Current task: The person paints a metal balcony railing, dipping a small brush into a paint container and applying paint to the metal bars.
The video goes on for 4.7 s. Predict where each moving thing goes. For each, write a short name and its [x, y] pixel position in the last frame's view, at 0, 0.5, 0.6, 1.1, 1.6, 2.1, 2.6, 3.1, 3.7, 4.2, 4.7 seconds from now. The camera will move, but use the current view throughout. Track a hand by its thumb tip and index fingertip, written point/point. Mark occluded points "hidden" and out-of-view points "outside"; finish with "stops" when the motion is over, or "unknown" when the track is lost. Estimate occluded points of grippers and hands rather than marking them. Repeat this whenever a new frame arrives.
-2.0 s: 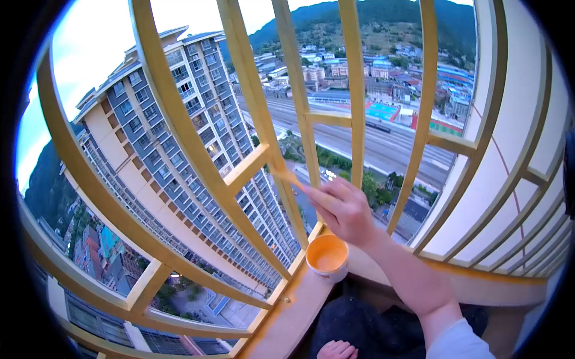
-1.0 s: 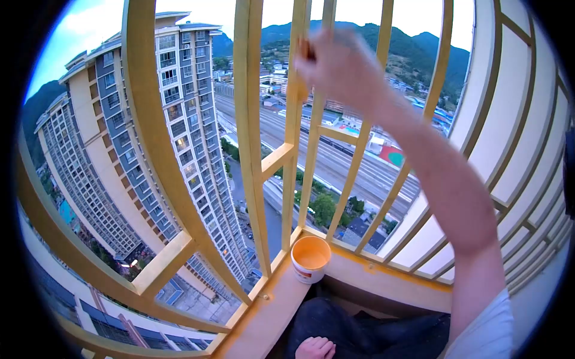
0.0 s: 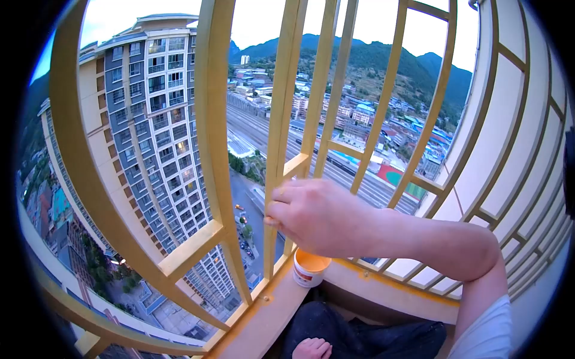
small orange paintbrush: [269, 220] [295, 249] [329, 269] [396, 322] [404, 322] [392, 321] [362, 257] [318, 243] [350, 254] [520, 178] [494, 187]
right hand: [282, 209]/[283, 209] [295, 261]/[299, 256] [332, 274]/[328, 268] [405, 320]/[403, 319] [415, 317]/[411, 319] [405, 316]/[400, 318] [370, 251]/[366, 250] [317, 244]/[319, 243] [360, 254]/[353, 254] [524, 176]/[521, 173] [491, 199]/[491, 193]

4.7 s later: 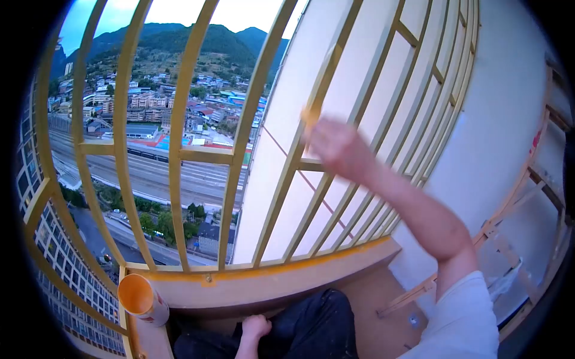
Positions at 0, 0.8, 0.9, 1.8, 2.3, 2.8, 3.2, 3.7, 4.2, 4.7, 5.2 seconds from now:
small orange paintbrush: [310, 126] [343, 20] outside outside [349, 9] [340, 28] [374, 17] [391, 18] [374, 37] [374, 14] [357, 10]
right hand: [311, 144]/[307, 135] [351, 22]/[347, 25] outside outside [341, 11]/[346, 14] [333, 25]/[338, 30] [372, 14]/[367, 12] [408, 17]/[393, 16] [387, 29]/[374, 35] [376, 16]/[369, 15] [355, 25]/[356, 27]

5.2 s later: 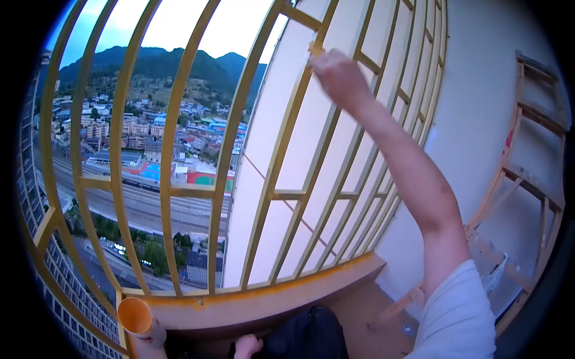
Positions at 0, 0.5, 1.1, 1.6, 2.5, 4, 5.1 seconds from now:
small orange paintbrush: [315, 54] [280, 113] [130, 305] [139, 297] [281, 220] [254, 278] [230, 289]
left hand: [261, 340]/[255, 342] [262, 337]/[258, 339] [265, 335]/[265, 334] [262, 327]/[256, 318] [262, 336]/[258, 340] stops
right hand: [314, 68]/[315, 70] [279, 124]/[288, 124] [126, 305]/[131, 302] [135, 293]/[136, 291] [281, 226]/[280, 218] [253, 282]/[250, 275] [234, 292]/[231, 288]

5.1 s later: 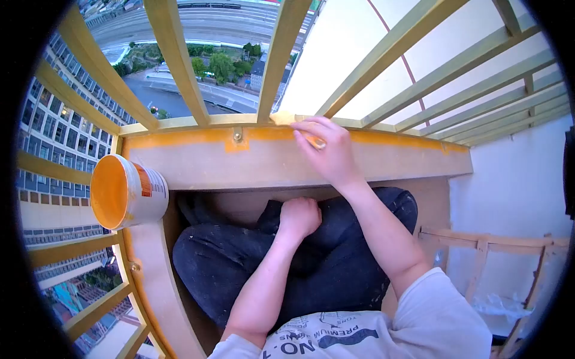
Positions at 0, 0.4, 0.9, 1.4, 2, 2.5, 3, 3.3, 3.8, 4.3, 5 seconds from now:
small orange paintbrush: [298, 127] [297, 125] [309, 132] [313, 136] [303, 142] [307, 143] [248, 141] [244, 144] [221, 136] [220, 133] [116, 171]
left hand: [316, 208]/[308, 211] [316, 207]/[308, 210] [316, 208]/[308, 210] [317, 208]/[309, 211] [315, 207]/[309, 209] [315, 208]/[307, 211] [320, 202]/[316, 200] [321, 202]/[317, 198] [325, 204]/[318, 197] [323, 206]/[318, 203] [322, 200]/[319, 193]
right hand: [303, 135]/[300, 126] [300, 135]/[295, 127] [312, 139]/[311, 130] [311, 147]/[311, 134] [305, 152]/[303, 137] [308, 152]/[302, 138] [251, 155]/[242, 139] [249, 158]/[241, 143] [229, 152]/[221, 135] [225, 144]/[219, 133] [120, 160]/[115, 149]

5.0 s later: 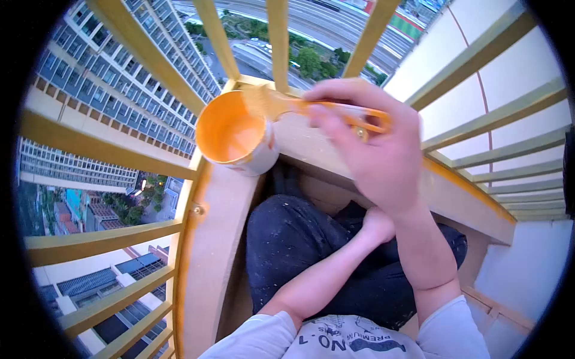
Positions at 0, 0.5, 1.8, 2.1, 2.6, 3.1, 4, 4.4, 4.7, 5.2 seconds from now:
small orange paintbrush: [310, 108] [243, 122] [389, 147] [391, 140] [381, 145] [381, 146] [388, 144] [389, 136] [375, 131] [354, 114]
left hand: [400, 217]/[398, 210] [402, 207]/[405, 198] [391, 221]/[388, 223] [389, 224]/[385, 225] stops
right hand: [329, 102]/[318, 89] [245, 123]/[241, 113] [391, 150]/[391, 141] [393, 143]/[392, 137] [385, 150]/[384, 142] [386, 150]/[385, 144] [390, 151]/[389, 144] [394, 141]/[392, 135] [377, 124]/[376, 123] [347, 106]/[357, 109]

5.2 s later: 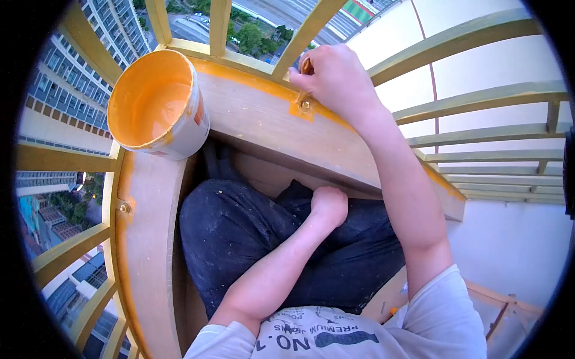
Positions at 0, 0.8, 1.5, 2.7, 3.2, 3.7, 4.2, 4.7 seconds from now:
small orange paintbrush: [304, 81] [309, 86] [335, 93] [327, 93] [341, 96] [350, 112] [338, 128] [343, 114]
right hand: [296, 71]/[308, 76] [295, 76]/[317, 85] [318, 87]/[332, 95] [331, 89]/[335, 96] [332, 87]/[341, 96] [354, 106]/[346, 108] [341, 127]/[339, 121] [346, 119]/[345, 116]

